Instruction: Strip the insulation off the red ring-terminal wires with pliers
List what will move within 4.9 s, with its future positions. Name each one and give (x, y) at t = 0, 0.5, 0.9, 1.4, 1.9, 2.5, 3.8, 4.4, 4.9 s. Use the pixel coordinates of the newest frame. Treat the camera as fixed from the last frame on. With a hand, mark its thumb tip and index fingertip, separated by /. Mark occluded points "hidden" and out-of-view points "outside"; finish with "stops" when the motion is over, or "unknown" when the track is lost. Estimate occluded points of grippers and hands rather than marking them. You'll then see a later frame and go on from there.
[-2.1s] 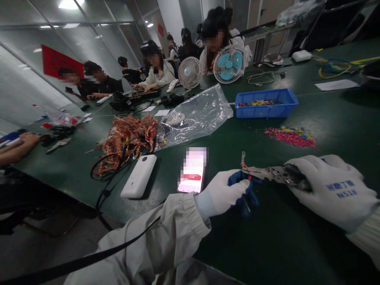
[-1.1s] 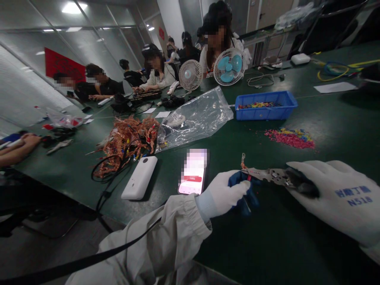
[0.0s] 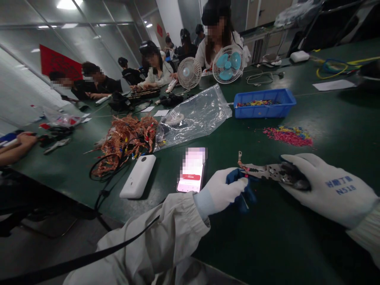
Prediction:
right hand: (282, 180)/(281, 159) (283, 180)/(280, 161) (284, 178)/(282, 159) (285, 177)/(282, 160) (284, 178)/(284, 165) (287, 177)/(286, 172) (287, 177)/(288, 174) (289, 182)/(288, 166) (299, 171)/(289, 161)

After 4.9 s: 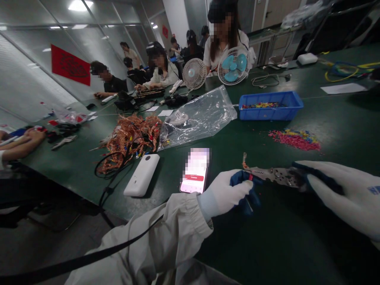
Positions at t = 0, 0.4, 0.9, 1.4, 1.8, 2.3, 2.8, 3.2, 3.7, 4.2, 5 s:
right hand: (305, 176)/(295, 165) (286, 191)/(289, 163) (289, 184)/(290, 161) (291, 181)/(291, 164) (291, 182)/(292, 171) (291, 181)/(293, 175) (304, 178)/(293, 164) (302, 175)/(292, 164) (287, 184)/(285, 162) (289, 182)/(287, 169) (294, 180)/(288, 162)

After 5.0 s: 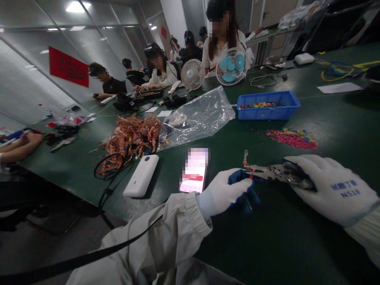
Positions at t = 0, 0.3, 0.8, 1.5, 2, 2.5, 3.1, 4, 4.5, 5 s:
right hand: (292, 178)/(286, 161) (292, 178)/(288, 164) (293, 178)/(287, 162) (293, 178)/(292, 168) (292, 176)/(291, 166) (293, 178)/(294, 173) (293, 177)/(292, 168) (294, 176)/(291, 166) (292, 178)/(289, 167) (292, 179)/(290, 170)

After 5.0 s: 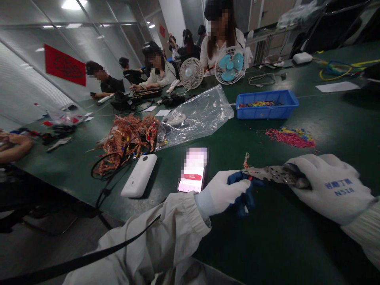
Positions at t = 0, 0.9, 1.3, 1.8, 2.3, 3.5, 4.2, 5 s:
right hand: (291, 178)/(288, 169) (288, 178)/(285, 167) (288, 179)/(289, 175) (288, 179)/(282, 163) (287, 178)/(287, 173) (289, 177)/(286, 160) (290, 178)/(288, 171) (295, 177)/(292, 158)

